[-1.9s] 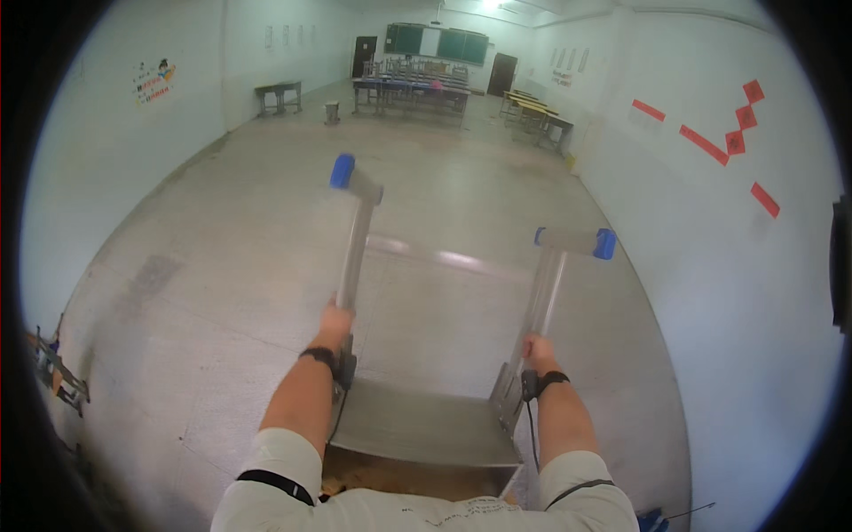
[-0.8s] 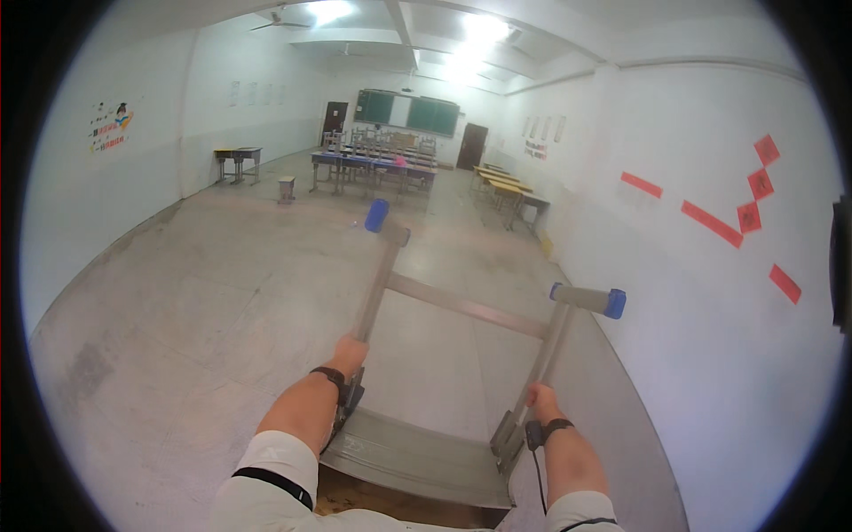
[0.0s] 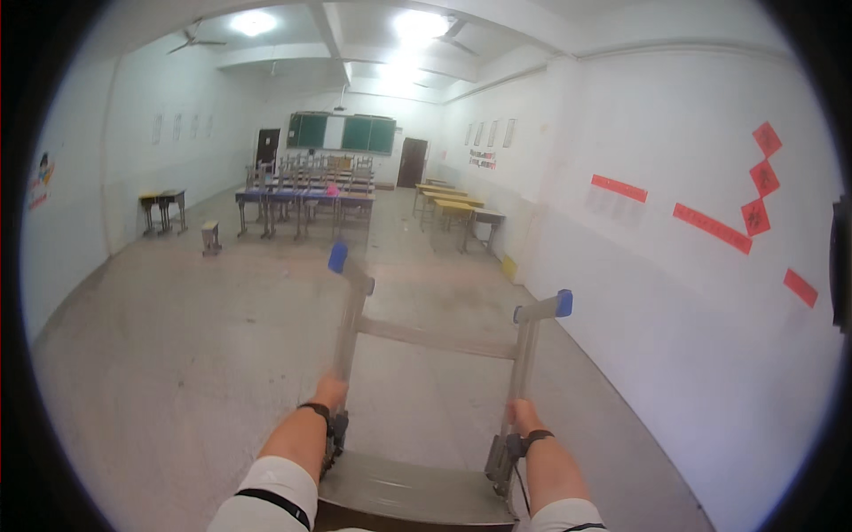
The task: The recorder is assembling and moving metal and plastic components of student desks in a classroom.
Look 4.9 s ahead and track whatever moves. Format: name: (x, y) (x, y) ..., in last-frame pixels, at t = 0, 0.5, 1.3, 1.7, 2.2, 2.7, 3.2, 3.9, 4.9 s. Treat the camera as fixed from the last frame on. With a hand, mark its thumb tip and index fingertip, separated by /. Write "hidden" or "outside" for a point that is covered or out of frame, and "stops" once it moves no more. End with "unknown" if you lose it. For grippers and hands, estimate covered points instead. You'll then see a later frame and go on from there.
yellow-topped student desk with grey metal legs: (419, 472) (418, 393) (410, 310) (388, 287) (392, 257) (397, 243) (399, 225) (411, 221) (417, 203)
left hand: (339, 378)/(337, 379) (363, 324)/(358, 316) (379, 268)/(369, 260) (361, 250)/(352, 243) (372, 225)/(368, 221) (381, 219)/(376, 215) (392, 202)/(389, 197) (400, 204)/(397, 202) (407, 191)/(406, 191)
right hand: (508, 399)/(507, 408) (488, 338)/(488, 345) (466, 282)/(466, 286) (438, 256)/(438, 259) (436, 239)/(436, 241) (437, 226)/(437, 228) (439, 212)/(438, 213) (442, 210)/(441, 212) (441, 196)/(440, 197)

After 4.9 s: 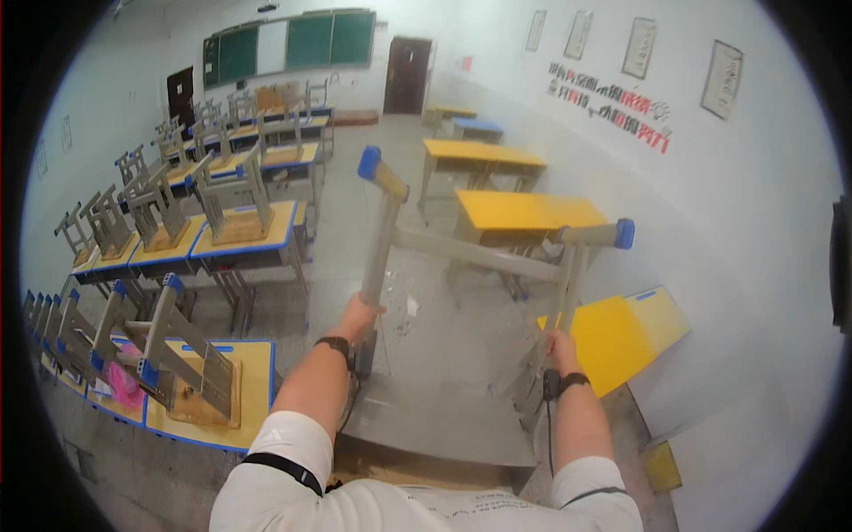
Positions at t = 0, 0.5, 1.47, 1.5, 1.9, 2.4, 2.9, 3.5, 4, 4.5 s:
yellow-topped student desk with grey metal legs: (446, 406) (394, 319) (379, 200) (379, 197) (379, 164) (380, 149) (377, 130) (375, 131) (376, 113) (381, 106)
left hand: (383, 311)/(375, 299) (342, 233)/(331, 229) (344, 160)/(339, 163) (345, 157)/(339, 160) (351, 133)/(348, 135) (355, 128)/(351, 129) (356, 112)/(354, 113) (358, 117)/(356, 118) (363, 100)/(362, 100) (371, 92)/(369, 86)
right hand: (552, 334)/(549, 342) (479, 237)/(479, 242) (431, 159)/(431, 162) (430, 157)/(431, 159) (426, 134)/(426, 135) (417, 128)/(417, 131) (410, 112)/(411, 114) (407, 116)/(407, 117) (408, 104)/(408, 105) (407, 111)/(408, 113)

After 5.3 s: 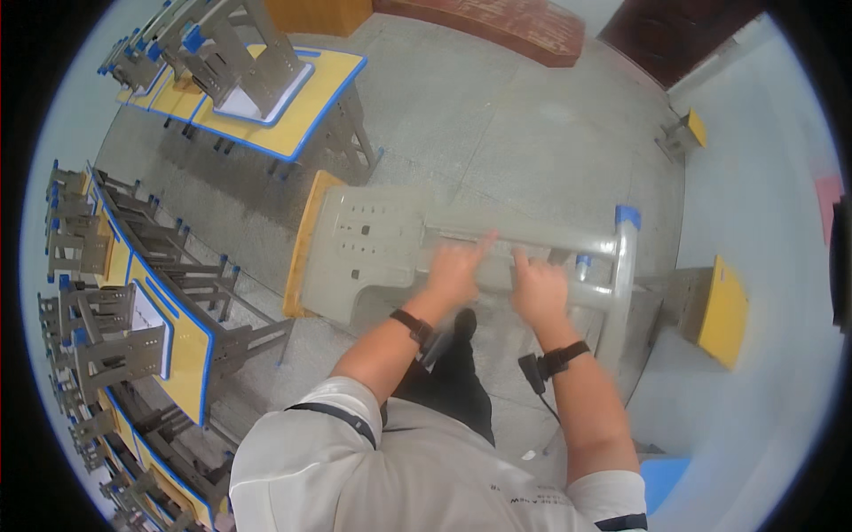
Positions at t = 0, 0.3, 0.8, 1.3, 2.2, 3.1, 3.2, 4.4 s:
yellow-topped student desk with grey metal legs: (426, 259) (437, 262) (446, 256) (449, 260) (476, 264) (463, 265) (465, 265) (495, 270)
left hand: (467, 277)/(492, 230) (472, 285)/(492, 243) (473, 284)/(489, 250) (477, 289)/(492, 257) (421, 287)/(428, 268) (282, 387)/(282, 383) (280, 392)/(281, 388) (374, 330)/(372, 327)
right hand: (523, 281)/(521, 264) (518, 285)/(515, 275) (511, 286)/(509, 277) (514, 298)/(511, 288) (536, 303)/(536, 291) (373, 284)/(385, 302) (373, 285)/(386, 301) (580, 271)/(577, 277)

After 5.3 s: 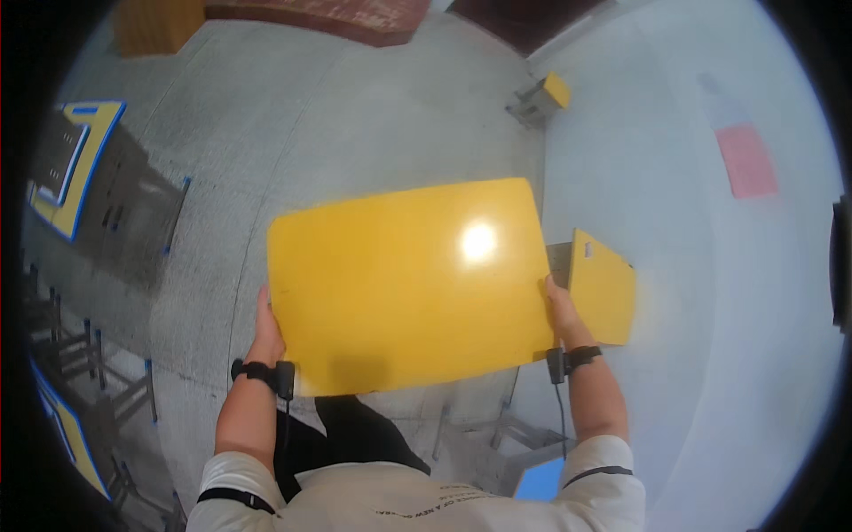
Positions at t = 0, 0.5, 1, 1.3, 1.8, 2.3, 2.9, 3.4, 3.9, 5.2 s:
yellow-topped student desk with grey metal legs: (410, 286) (427, 288) (438, 291) (466, 280) (484, 252) (483, 252) (484, 262) (497, 262) stops
left hand: (264, 285)/(296, 283) (279, 253)/(308, 259) (317, 250)/(327, 264) (336, 231)/(348, 242) (362, 201)/(373, 211) (363, 201)/(365, 211) (354, 192)/(354, 203) (371, 192)/(372, 204) (372, 193)/(360, 206) (318, 516)/(302, 500)
right hand: (548, 277)/(529, 283) (553, 291)/(533, 300) (556, 305)/(546, 317) (564, 298)/(550, 305) (564, 295)/(552, 305) (563, 297)/(551, 308) (542, 352)/(534, 346) (551, 347)/(545, 336) (549, 350)/(540, 342) (491, 467)/(458, 457)

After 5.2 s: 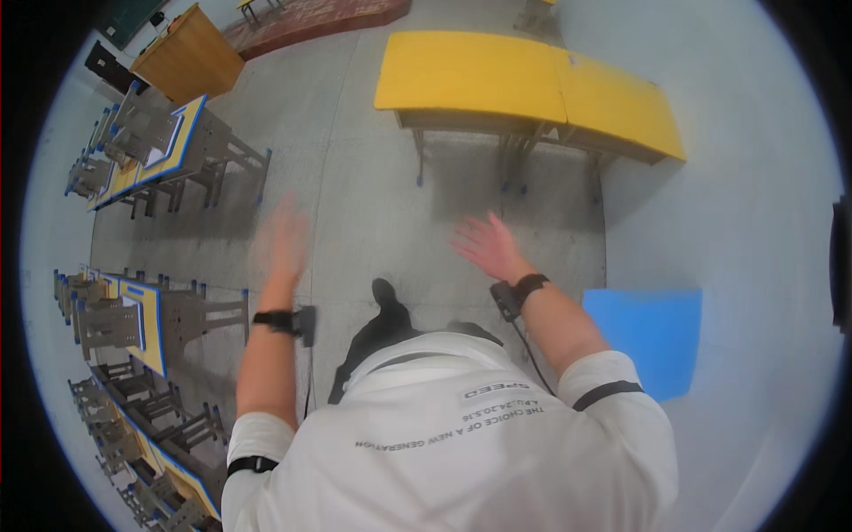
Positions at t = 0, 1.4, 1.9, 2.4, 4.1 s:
left hand: (302, 223)/(293, 202) (260, 434)/(267, 433) (287, 475)/(296, 473) (322, 491)/(328, 485) outside
right hand: (493, 214)/(466, 220) (481, 305)/(484, 299) (383, 276)/(387, 276) (209, 265)/(214, 265) (247, 513)/(248, 511)

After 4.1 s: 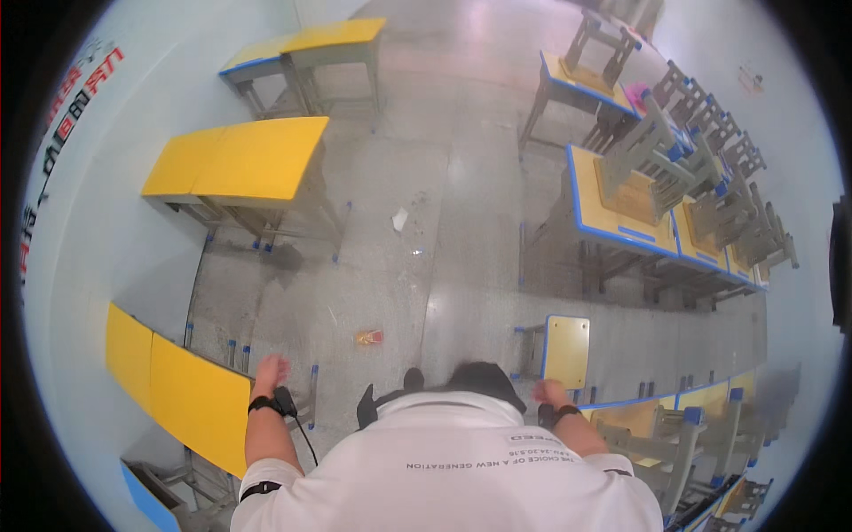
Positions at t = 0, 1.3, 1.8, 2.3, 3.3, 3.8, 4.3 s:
left hand: (279, 358)/(284, 357) (338, 91)/(341, 92) (340, 72)/(341, 79) (354, 35)/(353, 36) (412, 19)/(408, 21) outside outside
right hand: (541, 383)/(536, 387) (549, 178)/(546, 181) (515, 93)/(518, 95) (497, 73)/(502, 77) (527, 21)/(526, 23) (538, 50)/(541, 54) (548, 6)/(545, 9)

